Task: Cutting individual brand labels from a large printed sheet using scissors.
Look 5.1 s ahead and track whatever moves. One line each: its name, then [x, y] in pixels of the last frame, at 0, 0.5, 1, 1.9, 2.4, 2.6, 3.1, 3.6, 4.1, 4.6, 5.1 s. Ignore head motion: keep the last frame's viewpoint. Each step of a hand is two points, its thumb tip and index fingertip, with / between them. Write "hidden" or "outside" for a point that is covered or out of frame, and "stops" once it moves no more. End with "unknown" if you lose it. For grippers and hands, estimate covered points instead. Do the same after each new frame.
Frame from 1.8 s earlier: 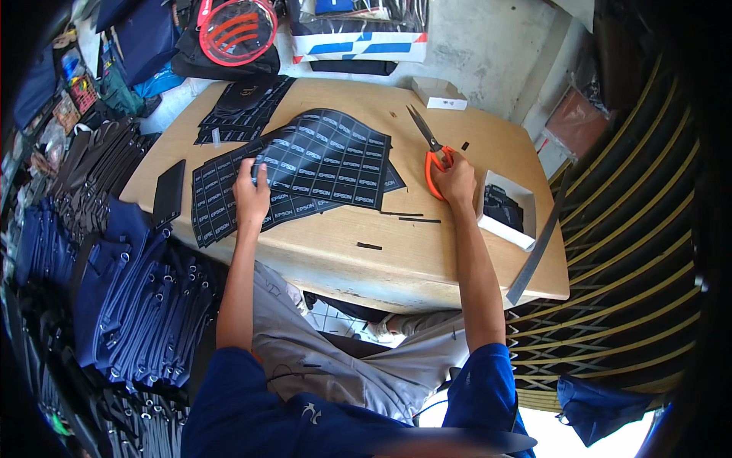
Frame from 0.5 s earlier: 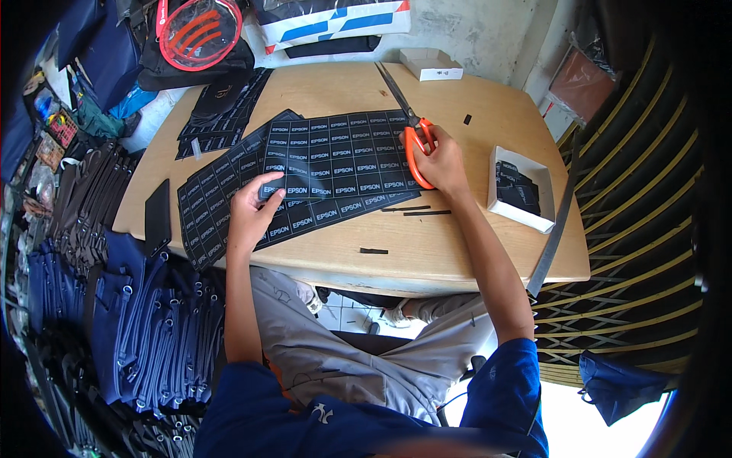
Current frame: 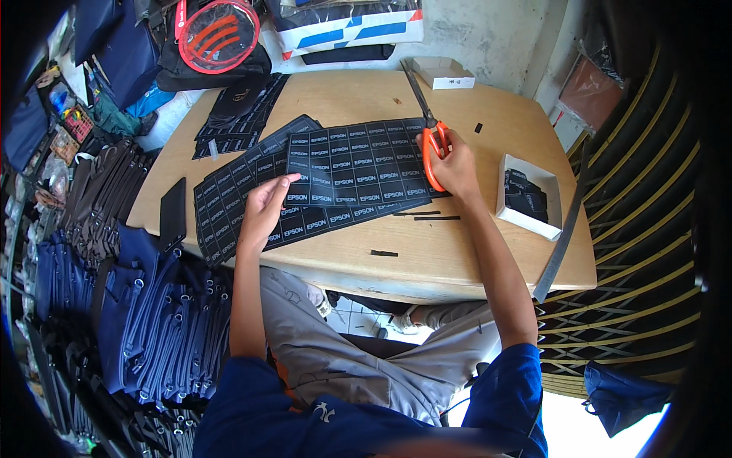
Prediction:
orange-handled scissors: [430, 126] [442, 121] [443, 124] [443, 128] [420, 136] [425, 137] [412, 153] [414, 186] [395, 302] [373, 362] [370, 365]
black EPSON label sheet: [357, 163] [379, 152] [394, 124] [401, 127] [392, 125] [396, 122] [394, 124] [405, 124] [390, 171] [397, 234] [393, 234]
left hand: [289, 182]/[296, 178] [325, 174]/[327, 160] [348, 146]/[347, 138] [347, 143]/[351, 133] [356, 152]/[352, 130] [356, 153]/[352, 131] [359, 151]/[350, 126] [358, 142]/[355, 123] [341, 200]/[339, 170] [329, 278]/[321, 244] [323, 286]/[297, 262]
right hand: [418, 141]/[434, 142] [431, 135]/[445, 137] [429, 136]/[444, 142] [429, 130]/[434, 140] [422, 133]/[408, 160] [421, 130]/[408, 153] [401, 161]/[396, 182] [414, 205]/[401, 219] [391, 331]/[378, 327] [390, 394]/[357, 382] [382, 396]/[358, 383]

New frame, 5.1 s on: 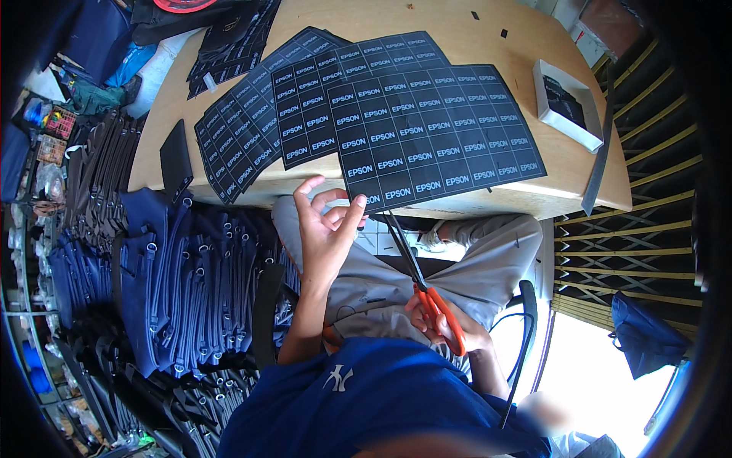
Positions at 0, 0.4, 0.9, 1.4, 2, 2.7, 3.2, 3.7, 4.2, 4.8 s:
orange-handled scissors: [422, 287] [418, 282] [415, 269] stops
left hand: [362, 201]/[327, 178] [373, 204]/[372, 206] [381, 211]/[378, 212] [384, 216]/[383, 215] [384, 216]/[381, 215] [384, 214]/[382, 215] [383, 214]/[382, 215] [380, 201]/[383, 205] [379, 198]/[383, 202] [383, 203]/[387, 207]
right hand: [443, 323]/[408, 309] [429, 313]/[404, 298] [429, 302]/[400, 290] [425, 298]/[402, 291] [423, 299]/[399, 291] [418, 285]/[396, 292] [413, 285]/[404, 296] [414, 281]/[408, 302] [419, 288]/[403, 300] [425, 291]/[402, 298]

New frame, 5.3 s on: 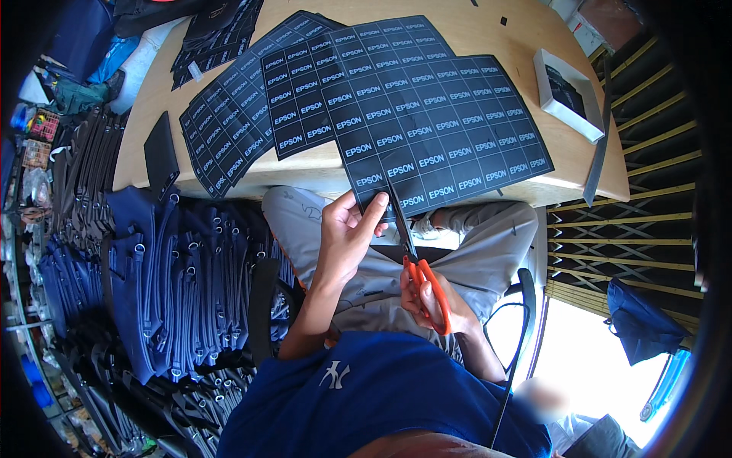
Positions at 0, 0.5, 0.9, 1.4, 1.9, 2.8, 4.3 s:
black EPSON label sheet: [437, 133] [436, 135] [435, 137] [441, 143] stops
right hand: [428, 281]/[404, 292] [415, 270]/[409, 296] [415, 272]/[415, 300] [431, 283]/[403, 292] [426, 275]/[402, 293] [416, 273]/[409, 298] [426, 279]/[410, 292]

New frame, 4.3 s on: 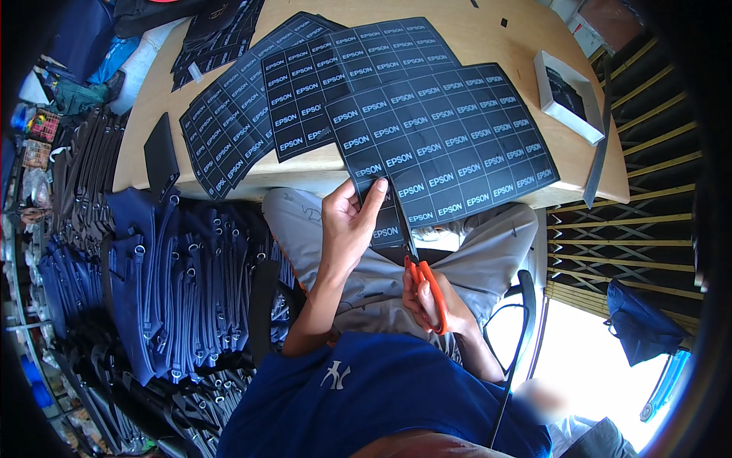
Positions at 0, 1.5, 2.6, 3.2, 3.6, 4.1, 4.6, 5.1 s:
black EPSON label sheet: [441, 147] [450, 157] [453, 159] [457, 165] [458, 158] [459, 168] [470, 163] [440, 148]
right hand: [427, 281]/[410, 294] [423, 277]/[411, 296] [418, 270]/[411, 299] [424, 278]/[407, 293] [420, 269]/[407, 297] [419, 267]/[414, 301] [424, 273]/[413, 295] [424, 279]/[413, 295]

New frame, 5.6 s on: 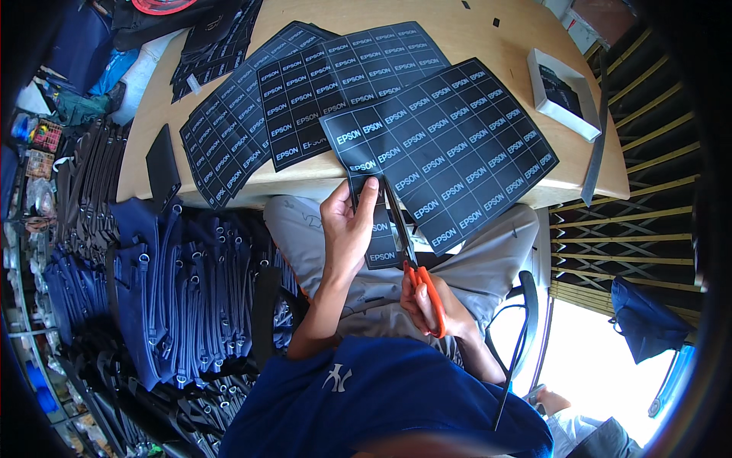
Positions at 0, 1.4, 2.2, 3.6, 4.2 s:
black EPSON label sheet: [440, 153] [435, 132] [427, 132] [444, 147] [441, 149]
left hand: [374, 180]/[380, 182] [379, 189]/[384, 200] [369, 178]/[372, 182] [359, 170]/[363, 179] [358, 171]/[357, 189]
right hand: [425, 286]/[412, 301] [421, 275]/[406, 290] [424, 277]/[410, 291] [418, 282]/[399, 285] [411, 274]/[402, 282]

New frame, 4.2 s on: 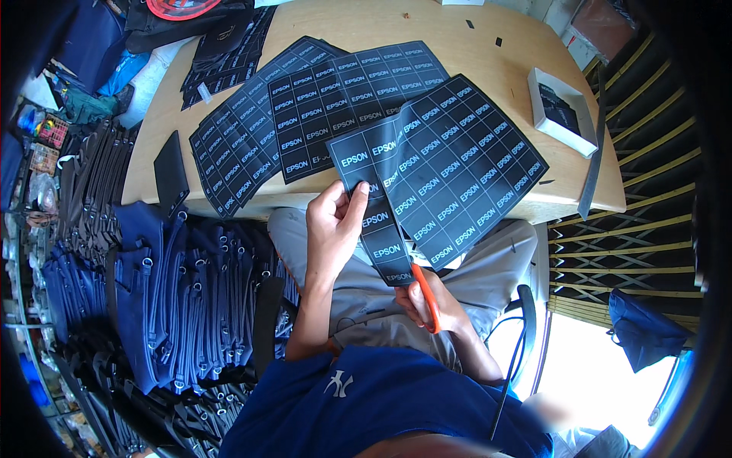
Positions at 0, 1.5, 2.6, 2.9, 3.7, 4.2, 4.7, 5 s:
orange-handled scissors: [413, 266] [412, 264] [404, 255] [404, 254] [404, 257] [401, 257] stops
left hand: [364, 186]/[363, 204] [364, 187]/[367, 199] [364, 194]/[370, 198] [363, 193]/[369, 199] [360, 187]/[366, 195] [353, 178]/[358, 190] stops
right hand: [413, 286]/[404, 294] [413, 284]/[404, 296] [409, 275]/[401, 284] [408, 276]/[401, 283] [403, 269]/[404, 286] [410, 273]/[402, 288] [412, 274]/[398, 289] [403, 269]/[394, 288]

